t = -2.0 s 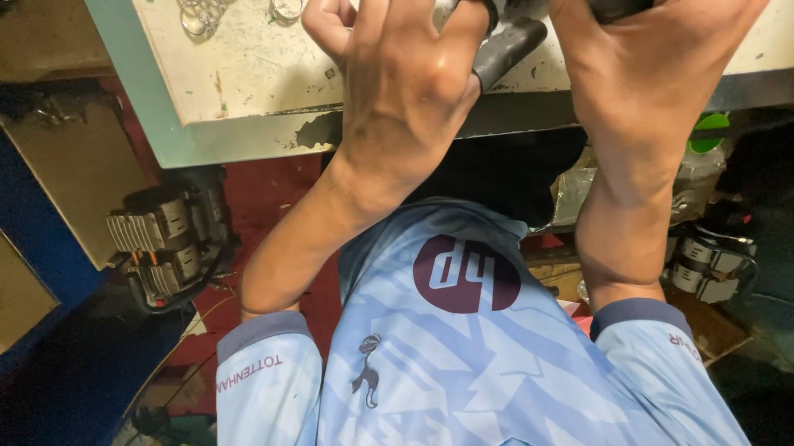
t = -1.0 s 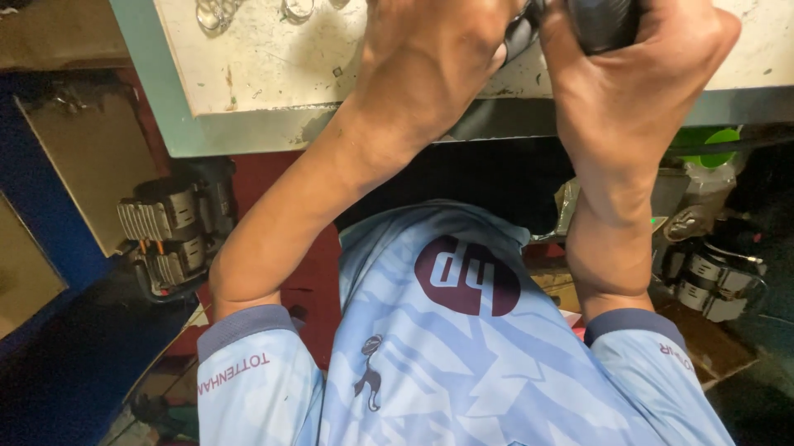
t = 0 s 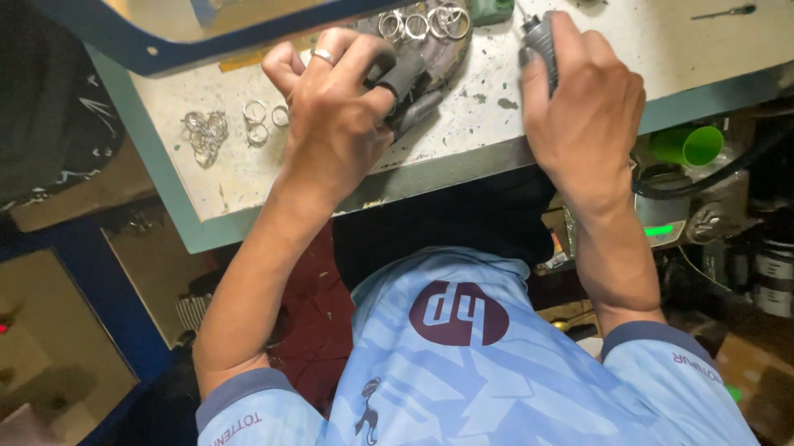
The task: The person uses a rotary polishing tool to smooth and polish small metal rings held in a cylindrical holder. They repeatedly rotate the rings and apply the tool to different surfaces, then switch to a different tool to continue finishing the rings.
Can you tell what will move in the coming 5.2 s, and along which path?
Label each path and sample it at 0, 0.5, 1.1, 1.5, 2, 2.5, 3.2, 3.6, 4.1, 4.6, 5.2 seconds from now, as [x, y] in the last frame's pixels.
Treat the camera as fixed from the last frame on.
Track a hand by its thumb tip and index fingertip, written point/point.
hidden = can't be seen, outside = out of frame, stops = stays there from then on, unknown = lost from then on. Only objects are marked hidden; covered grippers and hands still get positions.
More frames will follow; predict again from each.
rotary polishing handpiece: [541, 52] [538, 47] [509, 123] [467, 113] [465, 115] [460, 115] [455, 115] [456, 116] [491, 119] [456, 112] [457, 115]
left hand: [403, 93]/[393, 99] [380, 112]/[389, 107] [413, 103]/[384, 103] [377, 98]/[367, 113] [400, 104]/[372, 113] [391, 103]/[374, 111] [411, 103]/[369, 114] [408, 103]/[374, 110] [409, 104]/[377, 109] [408, 102]/[376, 111] [378, 106]/[373, 117]
right hand: [531, 52]/[552, 38] [529, 60]/[551, 27] [494, 127]/[503, 89] [460, 125]/[471, 89] [463, 122]/[475, 90] [459, 122]/[475, 98] [456, 122]/[464, 91] [456, 125]/[459, 87] [482, 132]/[492, 96] [457, 125]/[466, 92] [458, 129]/[461, 87]

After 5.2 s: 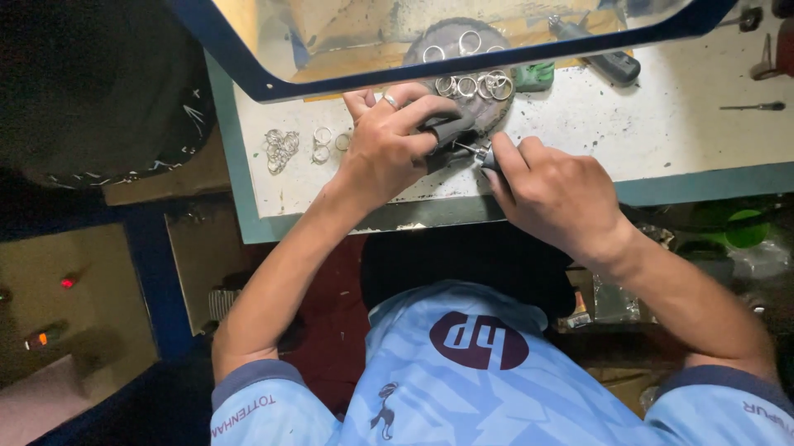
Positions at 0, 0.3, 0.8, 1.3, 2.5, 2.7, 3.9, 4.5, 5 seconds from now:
left hand: [426, 144]/[420, 152] [435, 135]/[431, 152] [435, 133]/[433, 154] [433, 133]/[433, 154] [440, 142]/[435, 151] [444, 142]/[435, 151] [443, 139]/[434, 149] stops
right hand: [491, 172]/[499, 138] [494, 169]/[505, 157] [493, 173]/[503, 157] [495, 174]/[505, 146] [490, 173]/[501, 155] [493, 174]/[505, 155] [501, 170]/[513, 152] [503, 168]/[506, 145] [503, 165]/[502, 136]

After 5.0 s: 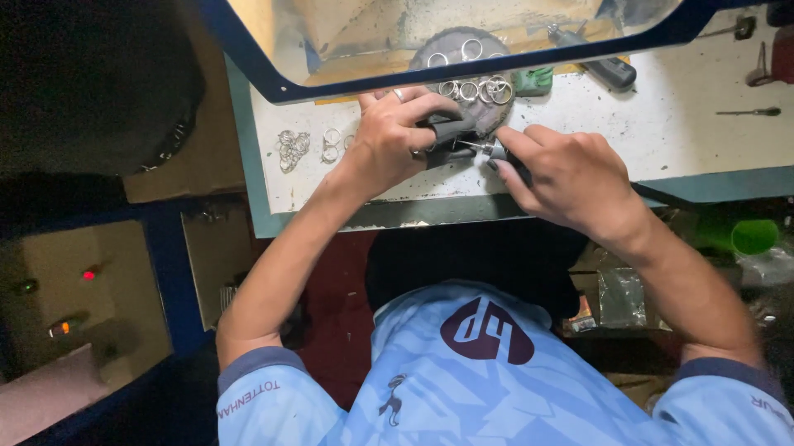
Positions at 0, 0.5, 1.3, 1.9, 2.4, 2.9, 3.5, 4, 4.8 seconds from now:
rotary polishing handpiece: [502, 152] [497, 154] [495, 156] [501, 159] [496, 154] [502, 158] [500, 157] [546, 161] [558, 156]
left hand: [442, 137]/[436, 153] [465, 154]/[435, 145] [449, 138]/[439, 148] [455, 145]/[439, 149] [457, 146]/[441, 150] [454, 143]/[443, 149] [458, 144]/[444, 152] [448, 138]/[431, 154] [370, 173]/[328, 167]
right hand: [502, 165]/[502, 137] [495, 166]/[503, 137] [496, 166]/[505, 150] [503, 169]/[511, 154] [497, 166]/[506, 155] [501, 169]/[509, 154] [502, 171]/[507, 150] [534, 174]/[541, 141] [547, 159]/[552, 128]

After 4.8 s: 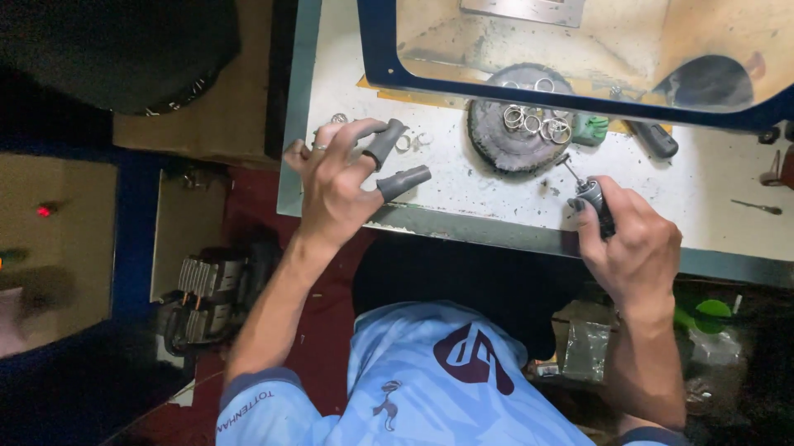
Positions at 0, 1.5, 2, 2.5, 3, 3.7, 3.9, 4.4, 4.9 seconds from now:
rotary polishing handpiece: [597, 204] [602, 200] [605, 199] [596, 201] [598, 204] [601, 200] [608, 174] [592, 109] [590, 69]
left hand: [424, 177]/[381, 162] [441, 194]/[442, 180] [461, 192]/[444, 156] [460, 187]/[442, 150] [466, 183]/[444, 149] [459, 173]/[439, 151] [453, 170]/[438, 171] [448, 160]/[436, 152] [449, 164]/[435, 169]
right hand: [586, 205]/[596, 179] [592, 196]/[604, 175] [595, 198]/[607, 174] [590, 200]/[596, 177] [589, 207]/[594, 180] [591, 208]/[598, 171] [597, 181]/[609, 149] [578, 128]/[598, 72] [562, 84]/[586, 54]

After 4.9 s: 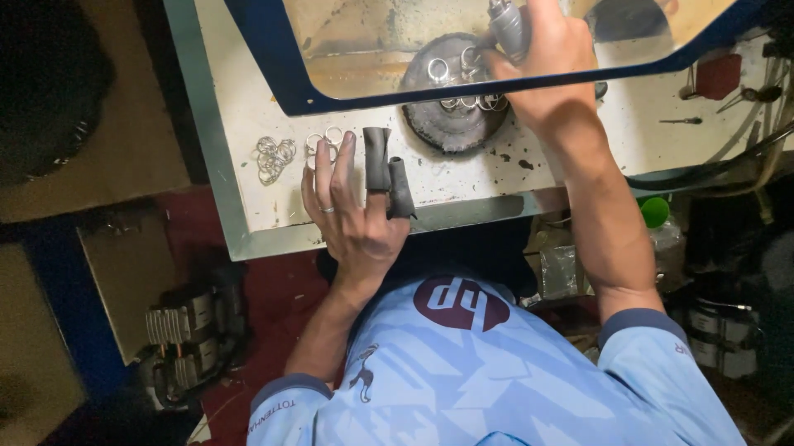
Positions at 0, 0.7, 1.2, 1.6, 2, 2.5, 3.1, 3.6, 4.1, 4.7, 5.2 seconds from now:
rotary polishing handpiece: [509, 27] [528, 30] [547, 82] [499, 131] [489, 145] [480, 151] [541, 157] [561, 133] [558, 134] [557, 132] [516, 170]
silver ring: [471, 57] [496, 52] [502, 102] [465, 133] [456, 147] [451, 152] hidden hidden hidden hidden hidden
left hand: [394, 167]/[382, 174] [393, 164]/[375, 152] [395, 167]/[377, 153] [397, 196]/[399, 179] [433, 183]/[430, 165] [425, 155]/[430, 161] [446, 156]/[438, 152] [430, 162]/[435, 157] [428, 169]/[429, 165] [424, 167]/[423, 168] [430, 146]/[424, 157]
right hand: [484, 48]/[502, 12] [512, 51]/[506, 32] [513, 100]/[521, 62] [472, 141]/[492, 93] [458, 148]/[507, 86] [463, 147]/[516, 88] [535, 167]/[552, 134] [555, 132]/[563, 128] [552, 136]/[565, 119] [551, 133]/[562, 124] [508, 175]/[515, 149]

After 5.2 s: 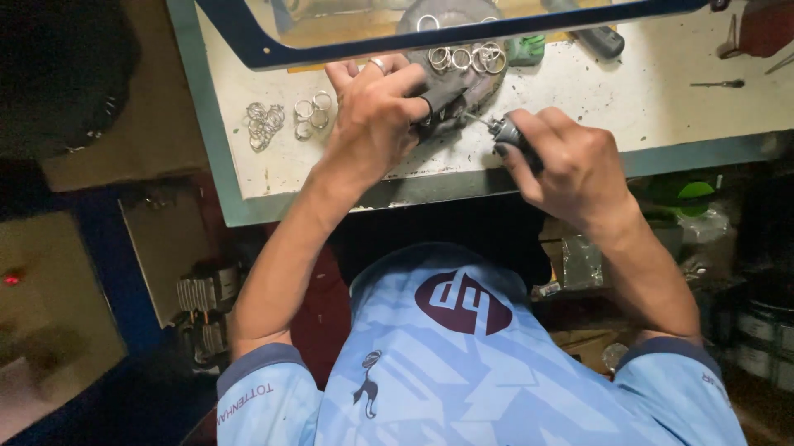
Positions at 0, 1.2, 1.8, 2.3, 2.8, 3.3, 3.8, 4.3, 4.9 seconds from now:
rotary polishing handpiece: [515, 139] [537, 156] [500, 127] [512, 127] [571, 94] [559, 82] [574, 101] [492, 128] [491, 130]
left hand: [424, 114]/[415, 124] [398, 118]/[409, 133] [410, 156]/[391, 170] [417, 140]/[400, 156] [412, 127]/[412, 126] [409, 132]/[416, 124] [423, 113]/[415, 117] [407, 107]/[414, 128] [410, 102]/[417, 129]
right hand: [507, 145]/[513, 115] [533, 164]/[535, 129] [511, 147]/[512, 99] [513, 144]/[515, 98] [564, 99]/[577, 71] [555, 87]/[567, 63] [563, 102]/[579, 69] [483, 139]/[500, 117] [489, 140]/[504, 118]

